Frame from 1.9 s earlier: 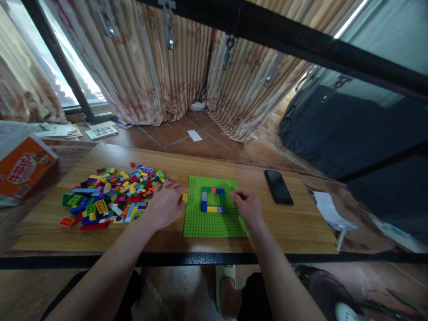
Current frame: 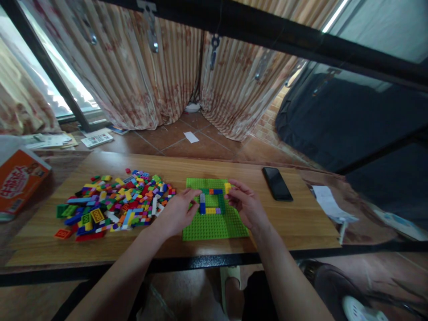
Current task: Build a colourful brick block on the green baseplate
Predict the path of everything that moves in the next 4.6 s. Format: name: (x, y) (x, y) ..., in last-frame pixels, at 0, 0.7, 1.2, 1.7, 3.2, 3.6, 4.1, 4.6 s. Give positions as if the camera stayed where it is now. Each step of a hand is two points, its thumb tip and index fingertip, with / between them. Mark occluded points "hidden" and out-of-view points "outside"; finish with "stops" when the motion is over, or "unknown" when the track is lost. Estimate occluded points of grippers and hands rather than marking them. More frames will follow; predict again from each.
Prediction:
yellow brick: (227, 187) (217, 191) (209, 197) stops
left hand: (196, 203)/(203, 195) (195, 205)/(202, 200) (195, 205)/(201, 200) (195, 206)/(202, 199) (210, 213)/(208, 197) (210, 212)/(208, 198) (197, 198)/(195, 184) (163, 192)/(173, 188)
right hand: (230, 191)/(229, 182) (219, 194)/(217, 189) (212, 198)/(207, 197) (213, 197)/(207, 195) (213, 193)/(215, 189) (213, 193)/(212, 189) (227, 183)/(222, 184) (221, 185)/(218, 187)

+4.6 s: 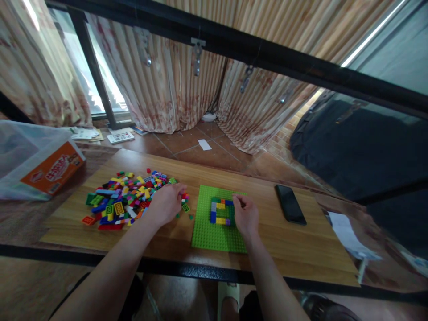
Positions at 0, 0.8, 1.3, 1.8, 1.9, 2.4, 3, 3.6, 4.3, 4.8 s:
small lilac brick: hidden hidden hidden hidden hidden hidden (206, 197) (225, 201) (228, 206) (228, 206)
left hand: (179, 194)/(188, 192) (174, 208)/(185, 212) (173, 190)/(183, 189) (154, 191)/(163, 187) (161, 191)/(167, 189) (169, 191)/(171, 193) (209, 197)/(206, 197) (212, 201)/(211, 204) stops
right hand: (235, 197)/(231, 198) (232, 198)/(228, 199) (230, 199)/(227, 200) (229, 200)/(226, 201) (228, 200)/(225, 201) (236, 197)/(232, 199) (215, 206)/(214, 198) (225, 204)/(223, 201) (229, 208)/(228, 205) (230, 208)/(229, 203)

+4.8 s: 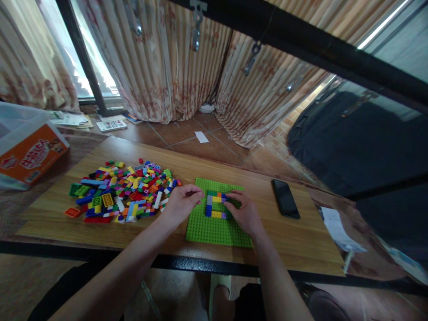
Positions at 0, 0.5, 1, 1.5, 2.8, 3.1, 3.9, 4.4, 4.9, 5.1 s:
left hand: (205, 194)/(205, 197) (205, 194)/(204, 197) (204, 197)/(204, 199) (207, 202)/(208, 206) (207, 209)/(211, 209) stops

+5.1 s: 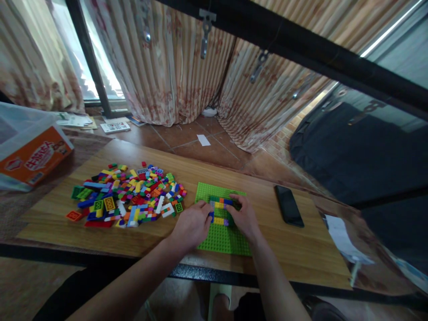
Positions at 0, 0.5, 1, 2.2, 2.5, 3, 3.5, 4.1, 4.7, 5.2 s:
red, white and purple brick cluster: hidden hidden hidden hidden hidden (179, 185) (176, 187) (178, 189) (180, 192) (188, 200)
left hand: (210, 217)/(213, 215) (210, 217)/(213, 215) (197, 198)/(202, 198) (146, 163)/(147, 175) (162, 174)/(162, 184) (179, 194)/(185, 185) (170, 193)/(181, 180) (183, 191)/(184, 184) (186, 192)/(184, 186) (194, 196)/(191, 194)
right hand: (227, 205)/(229, 196) (226, 205)/(228, 195) (241, 195)/(238, 193) (139, 226)/(134, 224) (168, 200)/(168, 199) (182, 193)/(185, 190) (187, 192)/(185, 187) (191, 188)/(189, 186) (193, 186)/(187, 184) (196, 187)/(187, 191)

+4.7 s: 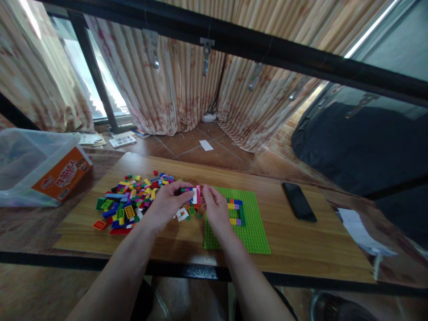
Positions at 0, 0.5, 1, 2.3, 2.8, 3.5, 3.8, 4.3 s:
red, white and purple brick cluster: (193, 195) (201, 202) (206, 201) hidden hidden hidden hidden hidden
left hand: (199, 194)/(196, 190) (207, 197)/(203, 197) (188, 194)/(192, 192) (200, 193)/(205, 201) (195, 190)/(196, 201) (201, 196)/(198, 200) (197, 194)/(196, 197) (180, 196)/(183, 193)
right hand: (204, 189)/(198, 188) (207, 190)/(198, 194) (210, 189)/(203, 192) (200, 194)/(201, 188) (201, 194)/(201, 187) (197, 197)/(197, 191) (198, 196)/(197, 190) (195, 201)/(193, 191)

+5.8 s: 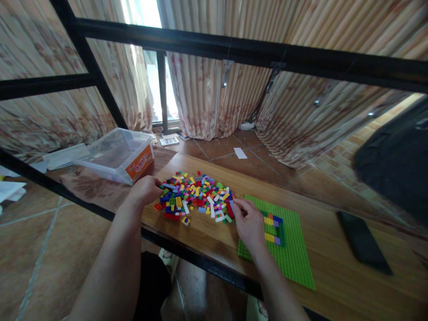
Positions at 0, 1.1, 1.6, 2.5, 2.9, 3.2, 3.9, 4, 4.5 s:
dark green brick: hidden (209, 186) (233, 202) (240, 203) (247, 199) (276, 199) hidden hidden hidden
small red brick: hidden hidden hidden hidden hidden (210, 184) (271, 220) stops
left hand: (162, 193)/(164, 191) (214, 191)/(215, 188) (236, 201)/(236, 196) (179, 186)/(172, 188) (176, 180)/(178, 177) (213, 184)/(212, 180) (274, 222)/(267, 232) (276, 221)/(268, 232) (270, 217)/(265, 229)
right hand: (236, 204)/(231, 202) (235, 204)/(229, 199) (229, 206)/(227, 196) (242, 207)/(238, 200) (251, 203)/(248, 195) (280, 199)/(274, 196) (284, 225)/(282, 217) (277, 228)/(274, 218) (274, 227)/(269, 225)

